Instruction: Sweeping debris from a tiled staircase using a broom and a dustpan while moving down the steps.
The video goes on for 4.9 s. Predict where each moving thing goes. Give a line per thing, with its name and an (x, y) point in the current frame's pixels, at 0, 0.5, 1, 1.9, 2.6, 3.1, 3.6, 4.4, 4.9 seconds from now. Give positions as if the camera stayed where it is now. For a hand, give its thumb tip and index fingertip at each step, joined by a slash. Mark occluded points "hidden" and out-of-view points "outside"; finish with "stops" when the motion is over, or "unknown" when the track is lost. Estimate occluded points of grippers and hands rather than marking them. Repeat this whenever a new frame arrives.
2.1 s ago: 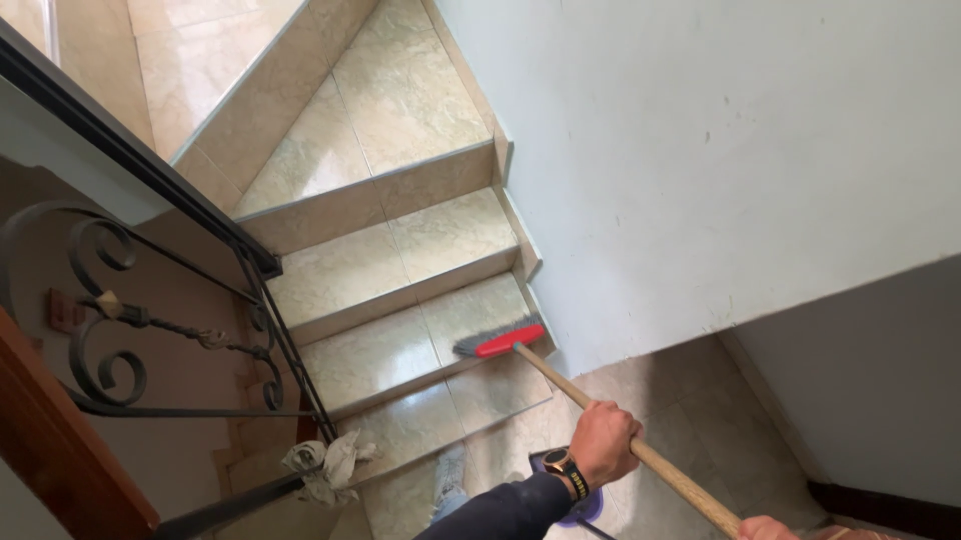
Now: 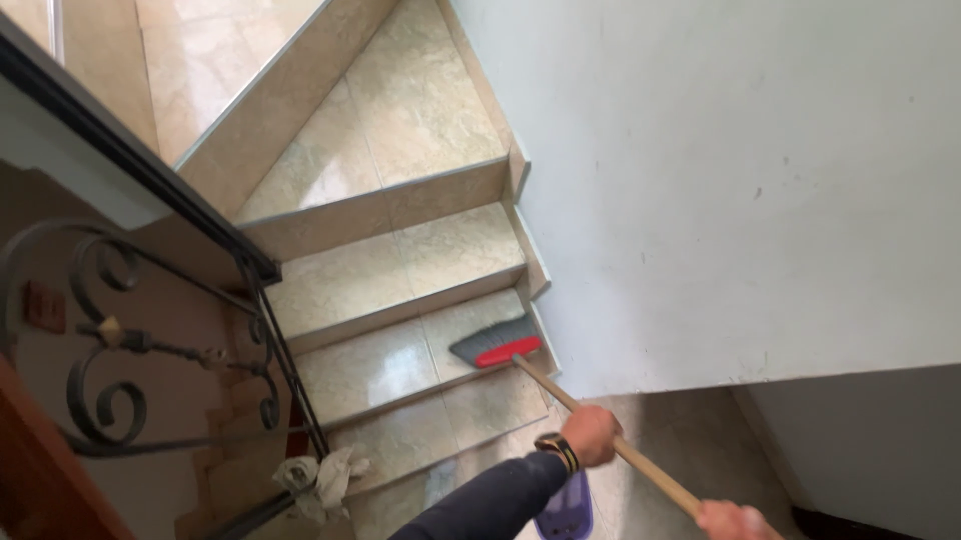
red broom with wooden handle: (510, 353) (489, 302) (513, 367) (529, 390) (486, 305) (471, 267) (500, 332) (511, 352) (489, 309)
left hand: (605, 441)/(608, 443) (584, 397)/(588, 397) (647, 480)/(644, 484) (642, 475)/(639, 472) (576, 365)/(578, 369) (570, 341)/(571, 344) (599, 426)/(606, 424) (595, 458)/(602, 464) (567, 403)/(570, 404)
right hand: (739, 510)/(731, 520) (659, 470)/(652, 473) (743, 517)/outside (734, 515)/outside (692, 365)/(674, 422) (673, 340)/(664, 392) (759, 461)/(753, 483) (758, 536)/(739, 493) (678, 430)/(660, 449)

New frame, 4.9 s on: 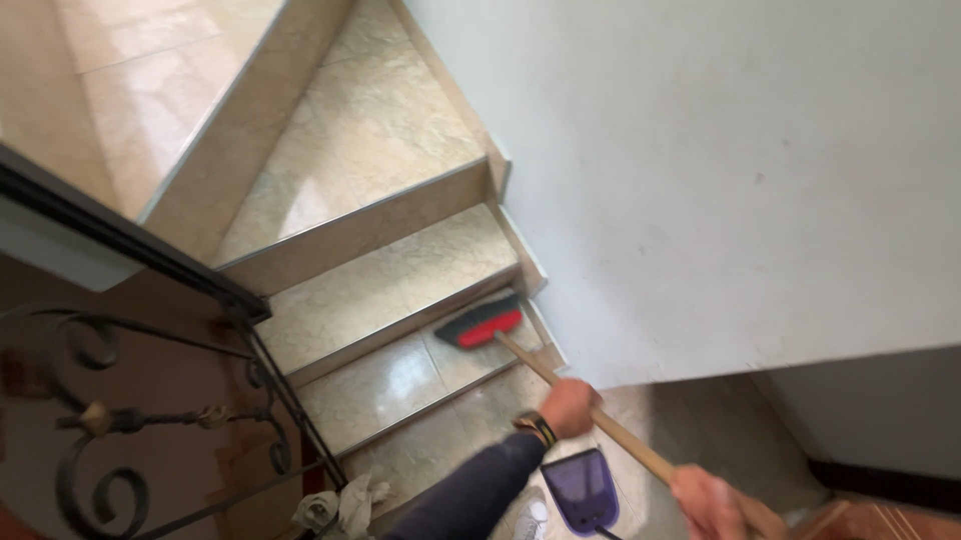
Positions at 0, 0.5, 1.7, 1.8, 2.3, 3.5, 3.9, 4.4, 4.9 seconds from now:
red broom with wooden handle: (493, 328) (481, 364) (416, 498) outside outside (395, 510) (475, 461) (405, 502) (478, 460)
left hand: (585, 414)/(589, 415) (615, 463)/(619, 463) (582, 490)/(581, 492) (568, 498)/(568, 510) (485, 513)/(485, 518) (526, 492)/(526, 493) (594, 469)/(595, 468) (519, 482)/(517, 481) (606, 471)/(604, 469)
right hand: (704, 432)/(688, 454) (735, 487)/(738, 501) unknown

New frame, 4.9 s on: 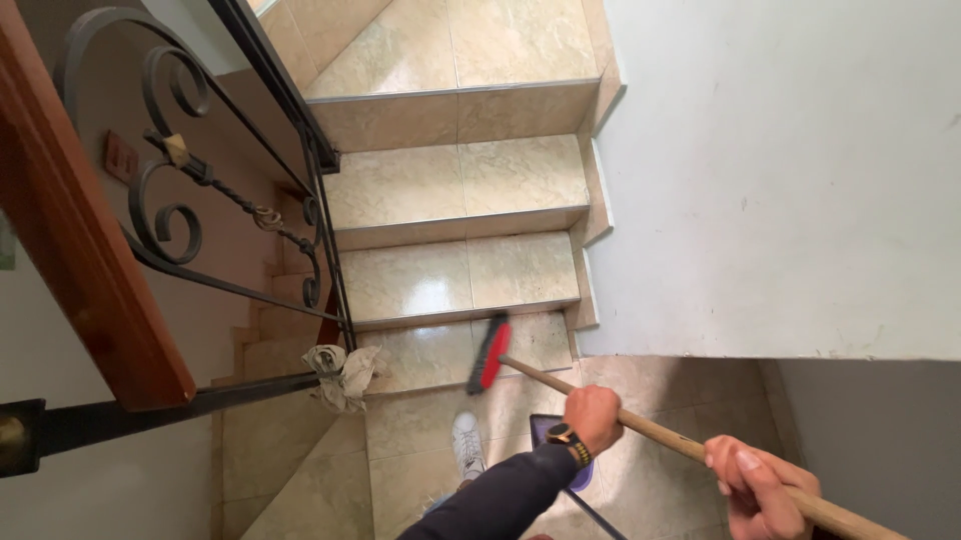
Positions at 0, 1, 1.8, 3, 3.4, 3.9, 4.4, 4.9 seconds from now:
red broom with wooden handle: (497, 355) (477, 367) (534, 395) (461, 386) (459, 386) (467, 391) (476, 393) (481, 395)
purple dustpan with long black handle: (559, 447) (559, 447) (559, 447) (576, 455) (576, 449) (560, 418) (563, 419) (576, 431)
left hand: (611, 420)/(609, 418) (582, 414)/(569, 411) (629, 458)/(632, 455) (554, 506)/(549, 516) (544, 514)/(540, 523) stops
right hand: (740, 451)/(746, 498) (690, 447)/(662, 444) (740, 510)/outside outside outside (627, 482)/(626, 478) (615, 469)/(613, 465) (615, 482)/(637, 476)

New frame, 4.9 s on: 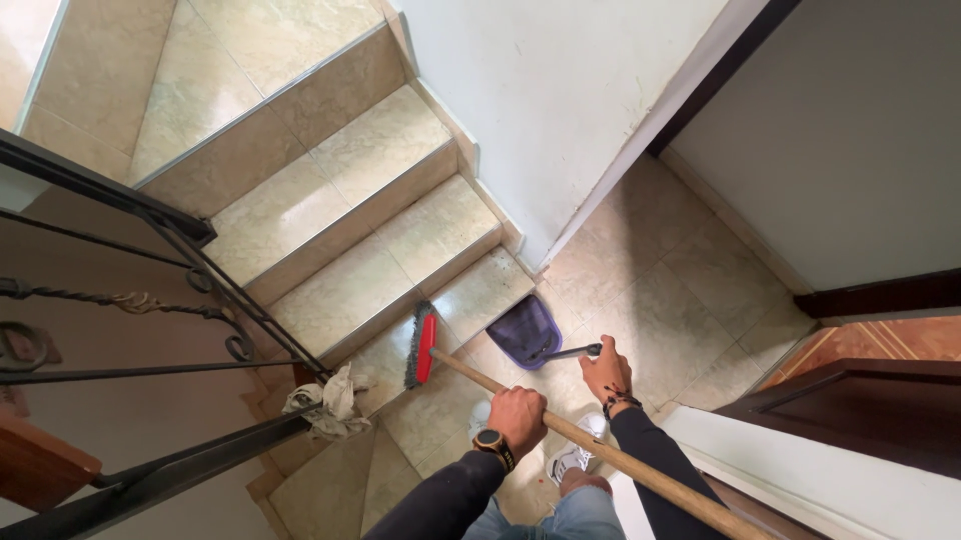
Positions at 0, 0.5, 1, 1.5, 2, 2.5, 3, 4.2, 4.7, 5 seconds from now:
red broom with wooden handle: (426, 348) (421, 353) (434, 325) (443, 286) (470, 261) (475, 270) (468, 285) (459, 266) (456, 254) (473, 273)
purple dustpan with long black handle: (526, 332) (507, 325) stops
left hand: (533, 414)/(532, 420) (531, 398)/(531, 400) (530, 342)/(529, 340) (547, 314)/(547, 312) (555, 304)/(559, 305) (565, 319)/(568, 318) (566, 324)/(561, 325) (561, 317)/(564, 314) (554, 333)/(562, 336) (565, 352)/(568, 349)
right hand: (581, 354)/(600, 339) (563, 426)/(547, 386) (546, 326)/(564, 357) (551, 317)/(573, 347) (573, 305)/(578, 333) (586, 323)/(601, 355) (570, 323)/(567, 345) (564, 311)/(564, 338) (578, 355)/(572, 379) (571, 366)/(565, 383)

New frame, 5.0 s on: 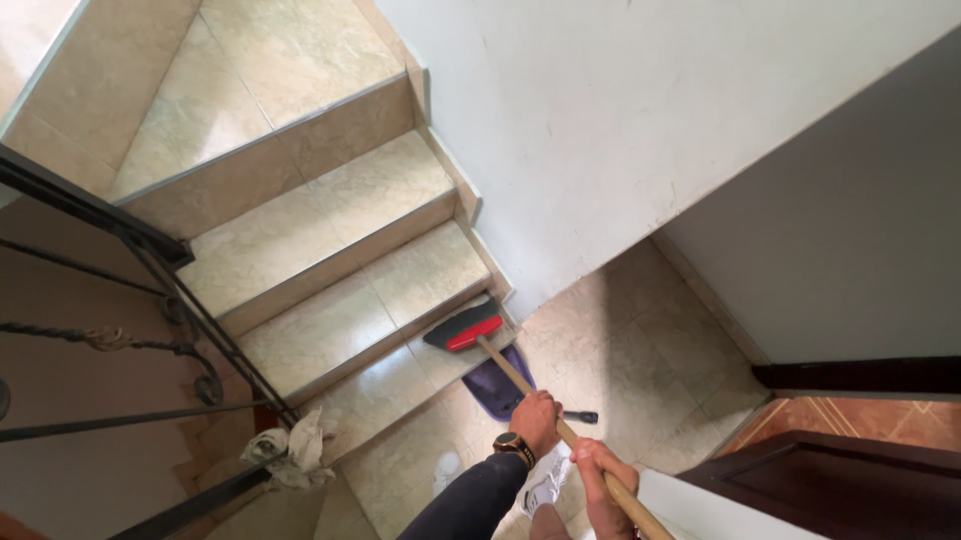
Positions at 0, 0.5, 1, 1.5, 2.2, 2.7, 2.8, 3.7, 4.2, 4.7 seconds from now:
red broom with wooden handle: (476, 334) (495, 378) (463, 356) (469, 367) (447, 336) (482, 321) (486, 331) (467, 327) (469, 336) (472, 329)
left hand: (557, 420)/(560, 417) (579, 465)/(577, 464) (546, 431)/(544, 430) (560, 448)/(563, 451) (551, 385)/(559, 387) (556, 417)/(563, 417) (557, 419)/(561, 422) (547, 406)/(548, 409) (572, 427)/(581, 419) (544, 400)/(542, 396)
right hand: (580, 448)/(573, 466) (617, 494)/(602, 508) (574, 465)/(564, 485) (601, 507)/(594, 531) (587, 413)/(594, 438) (573, 446)/(572, 463) (567, 447)/(567, 473) (573, 437)/(572, 466) (613, 466)/(618, 506) (557, 421)/(563, 445)

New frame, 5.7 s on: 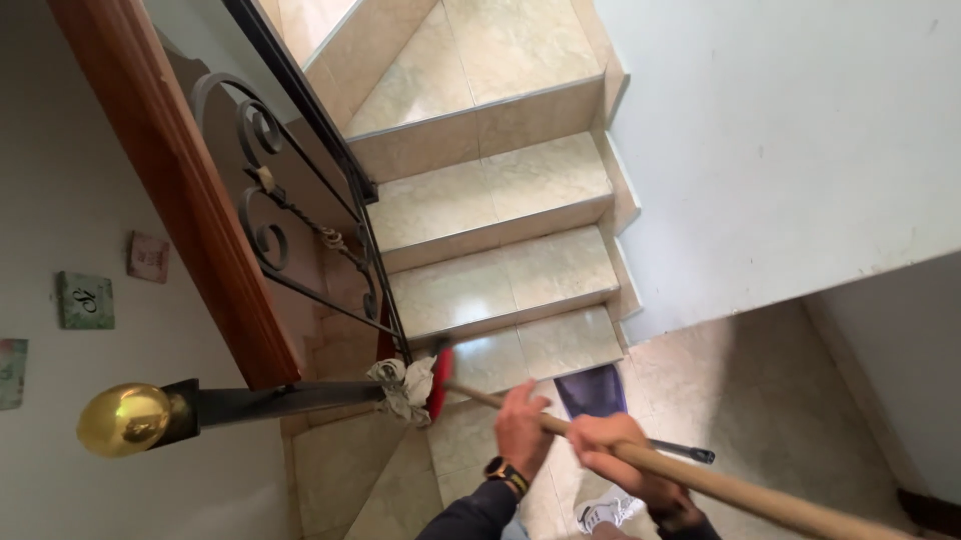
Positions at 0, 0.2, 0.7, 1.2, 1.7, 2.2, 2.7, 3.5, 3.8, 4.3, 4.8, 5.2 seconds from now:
red broom with wooden handle: (440, 381) (452, 385) (604, 358) (633, 339) (624, 339) (632, 397) (626, 385) (609, 429) (605, 445) (655, 482) (691, 495) (657, 499)
purple dustpan with long black handle: (592, 395) (592, 395) (592, 395) (592, 395) (592, 395) (592, 395) (592, 395) (603, 400) (602, 402) (636, 409) (678, 422) (661, 417)
left hand: (551, 423)/(556, 410) (551, 412)/(545, 394) (676, 444)/(685, 450) (692, 446)/(701, 455) (670, 445)/(675, 447) (695, 463)/(699, 470) (632, 375)/(640, 387) (546, 437)/(559, 447) (542, 468)/(553, 478) (594, 499)/(607, 508) (639, 480)/(649, 486) (624, 473)/(630, 475)
right hand: (578, 457)/(597, 469) (565, 440)/(583, 451) (724, 456)/(724, 484) (777, 478)/(767, 503) (726, 465)/(720, 485) (790, 488)/(768, 509) (724, 417)/(733, 393) (689, 446)/(693, 443) (708, 498)/(704, 501) outside outside outside

